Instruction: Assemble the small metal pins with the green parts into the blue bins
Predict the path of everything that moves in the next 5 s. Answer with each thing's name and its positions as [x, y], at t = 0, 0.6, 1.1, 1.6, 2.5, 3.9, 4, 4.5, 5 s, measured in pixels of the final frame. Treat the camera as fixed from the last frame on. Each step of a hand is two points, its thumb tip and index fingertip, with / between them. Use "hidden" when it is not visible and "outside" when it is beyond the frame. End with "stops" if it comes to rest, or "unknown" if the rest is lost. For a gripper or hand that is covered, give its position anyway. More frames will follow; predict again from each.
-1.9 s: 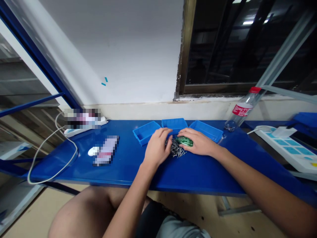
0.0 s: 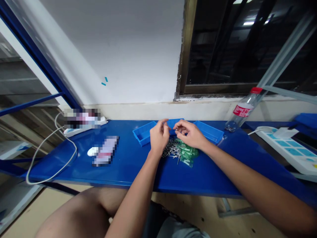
left hand: [167, 124]/[169, 120] [174, 135]/[175, 128] [175, 139]/[175, 126] [174, 133]/[168, 122] [173, 136]/[176, 132] [169, 131]/[169, 126] [169, 131]/[169, 126] [170, 133]/[172, 127] [171, 135]/[174, 130]
right hand: [178, 133]/[175, 130] [176, 137]/[174, 134] [178, 136]/[176, 137] [178, 135]/[177, 137] [179, 132]/[176, 128] [178, 142]/[178, 143] [179, 142]/[178, 143] [182, 139]/[178, 140] [181, 140]/[179, 140]

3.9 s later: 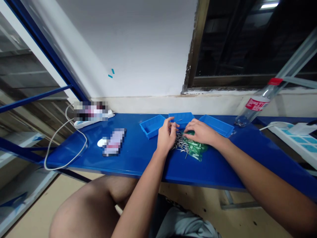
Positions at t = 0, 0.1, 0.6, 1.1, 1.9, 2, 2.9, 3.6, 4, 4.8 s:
small green bag: hidden hidden [191, 132] [190, 131] [180, 125] [179, 124] [181, 124] [181, 124] [179, 124] [182, 123]
left hand: [176, 124]/[176, 119] [176, 124]/[176, 119] [177, 126]/[179, 120] [178, 128]/[181, 123] [181, 129]/[182, 123] [181, 128]/[181, 122] [186, 129]/[185, 124] [181, 126]/[177, 123] [182, 127]/[182, 124] [177, 126]/[180, 124]
right hand: [184, 136]/[184, 136] [185, 135]/[184, 137] [188, 133]/[184, 134] [187, 134]/[185, 134] [184, 125]/[186, 121] [183, 125]/[185, 117] [183, 130]/[183, 123] [184, 126]/[185, 123] [183, 129]/[182, 124] [187, 124]/[186, 124]

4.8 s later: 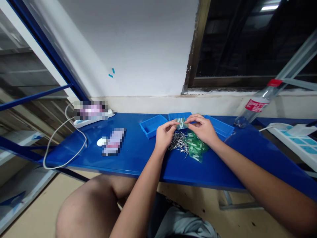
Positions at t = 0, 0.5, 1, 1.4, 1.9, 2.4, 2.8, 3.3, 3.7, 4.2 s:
small green bag: [181, 123] [179, 121] [174, 119] [163, 123] [152, 128] stops
left hand: [176, 126]/[179, 124] [184, 129]/[180, 124] [171, 124]/[175, 117] [163, 126]/[165, 122] [173, 129]/[178, 129] [176, 128]/[180, 123] [178, 126]/[177, 124] [182, 132]/[178, 129] [182, 128]/[176, 122] [181, 130]/[173, 114]
right hand: [186, 124]/[186, 124] [187, 124]/[184, 126] [185, 127]/[180, 122] [180, 136]/[177, 135] [182, 136]/[179, 137] [184, 127]/[181, 127] [180, 133]/[178, 133] [183, 130]/[183, 131] [185, 127]/[186, 129] [183, 128]/[181, 126]

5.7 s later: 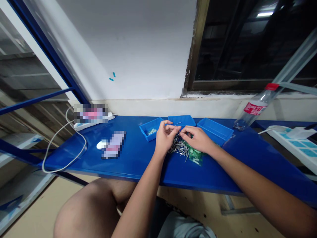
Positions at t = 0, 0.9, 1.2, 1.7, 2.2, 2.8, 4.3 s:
small metal pin: [180, 132] [188, 118] [181, 123] [181, 123] [181, 123] hidden hidden
small green bag: hidden hidden hidden [190, 133] [191, 132] [182, 125] [182, 128]
left hand: [180, 128]/[172, 124] [183, 139]/[184, 138] [180, 138]/[183, 136] [177, 137]/[181, 135] [177, 137]/[181, 135] [182, 132]/[177, 122] [184, 134]/[186, 129]
right hand: [182, 134]/[182, 138] [190, 122]/[189, 124] [188, 124]/[189, 128] [189, 132]/[186, 131] [190, 133]/[189, 131] [186, 126]/[187, 123] [185, 126]/[185, 124]

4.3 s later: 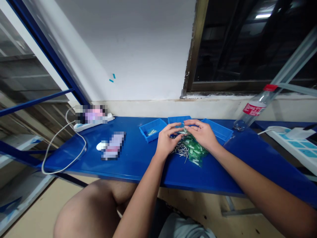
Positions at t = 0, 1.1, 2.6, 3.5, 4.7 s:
left hand: [184, 135]/[185, 130] [180, 130]/[177, 127] [181, 131]/[182, 127] [174, 130]/[179, 128] [173, 134]/[177, 129]
right hand: [185, 127]/[185, 125] [187, 131]/[181, 131] [181, 134]/[180, 129] [189, 128]/[184, 129] [180, 143]/[177, 143]

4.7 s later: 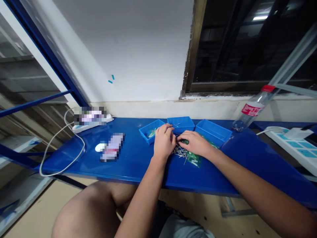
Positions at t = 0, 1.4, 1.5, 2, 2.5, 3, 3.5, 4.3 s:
small metal pin: hidden [180, 132] [180, 132] [181, 134] [180, 133] [179, 135] [178, 133] [183, 121]
left hand: [173, 134]/[176, 130] [177, 133]/[180, 131] [177, 133]/[179, 131] [181, 135]/[180, 134] [181, 135]/[179, 129] [179, 139]/[179, 126] [178, 131]/[171, 120] [180, 140]/[182, 138]
right hand: [180, 143]/[176, 144] [184, 130]/[182, 129] [183, 132]/[182, 132] [183, 137]/[183, 133] [182, 136]/[180, 134] [182, 136]/[181, 138] [180, 135]/[180, 138] [184, 126]/[184, 129]

